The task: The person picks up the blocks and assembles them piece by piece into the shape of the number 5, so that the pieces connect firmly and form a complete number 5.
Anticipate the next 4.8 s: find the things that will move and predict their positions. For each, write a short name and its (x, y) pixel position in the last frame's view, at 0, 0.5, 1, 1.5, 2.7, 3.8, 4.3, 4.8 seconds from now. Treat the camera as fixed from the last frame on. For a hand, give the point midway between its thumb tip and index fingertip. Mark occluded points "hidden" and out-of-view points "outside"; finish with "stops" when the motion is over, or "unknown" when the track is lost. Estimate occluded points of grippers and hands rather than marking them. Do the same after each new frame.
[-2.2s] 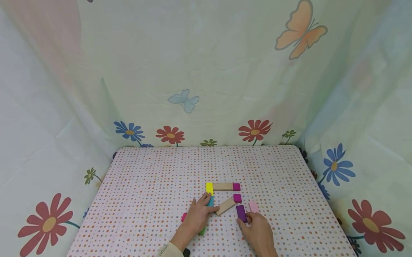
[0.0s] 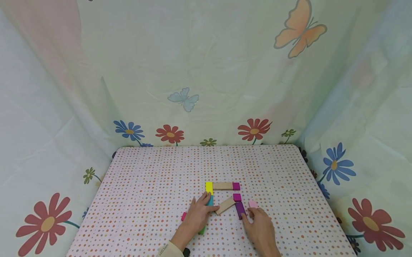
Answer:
light pink rectangular block: (253, 205) (254, 209) (254, 208) (255, 208) (255, 212) (253, 221) (250, 227) (246, 229)
right hand: (255, 213) (260, 208) (261, 207) (261, 206) (263, 212) (260, 223) (256, 229) (253, 232)

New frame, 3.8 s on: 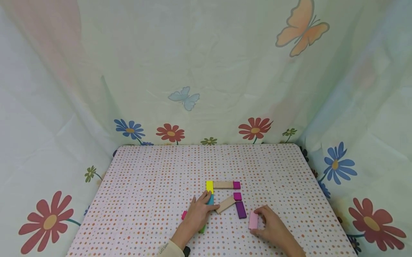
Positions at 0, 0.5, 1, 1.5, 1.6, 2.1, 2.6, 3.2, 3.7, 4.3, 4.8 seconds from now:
light pink rectangular block: (254, 220) (250, 226) (247, 228) (243, 228) (243, 227) stops
right hand: (260, 222) (257, 228) (253, 231) (250, 231) (250, 230) (248, 230) (249, 225) (253, 204) (249, 201) stops

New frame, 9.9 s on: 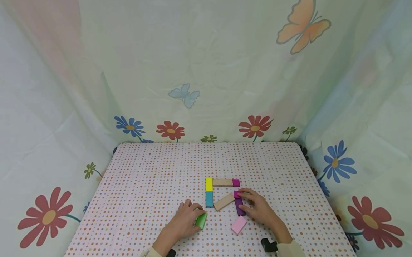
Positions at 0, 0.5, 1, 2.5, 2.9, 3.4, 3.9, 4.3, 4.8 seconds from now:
green rectangular block: (201, 221) (203, 222) (207, 224) (217, 228) (220, 230) (223, 232) (225, 235) stops
left hand: (213, 220) (217, 222) (221, 223) (225, 229) (229, 231) (231, 233) (233, 237) stops

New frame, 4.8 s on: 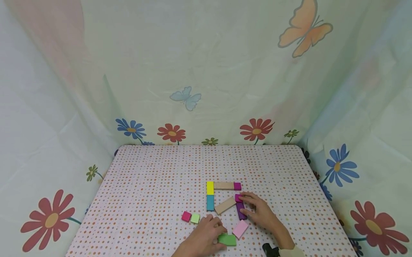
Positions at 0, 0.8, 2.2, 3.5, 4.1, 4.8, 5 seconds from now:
small light green square block: (195, 218) (196, 218) (200, 224) (209, 230) (212, 231) stops
left hand: (236, 240) (210, 220) (211, 226) (219, 232) (222, 233) stops

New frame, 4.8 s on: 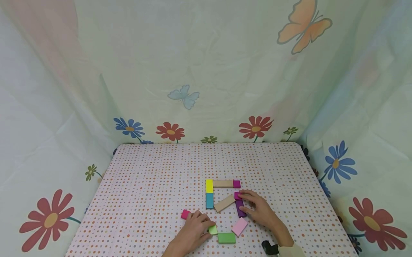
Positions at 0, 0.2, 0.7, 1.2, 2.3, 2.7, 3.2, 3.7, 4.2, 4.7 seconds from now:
small pinkish-red square block: (185, 214) (185, 214) (185, 214) (185, 214) (187, 215) (187, 216) (185, 215) (190, 216) (197, 220) (200, 221)
left hand: (224, 231) (224, 231) (223, 231) (223, 231) (200, 216) (199, 217) (194, 215) (199, 216) (206, 219) (209, 221)

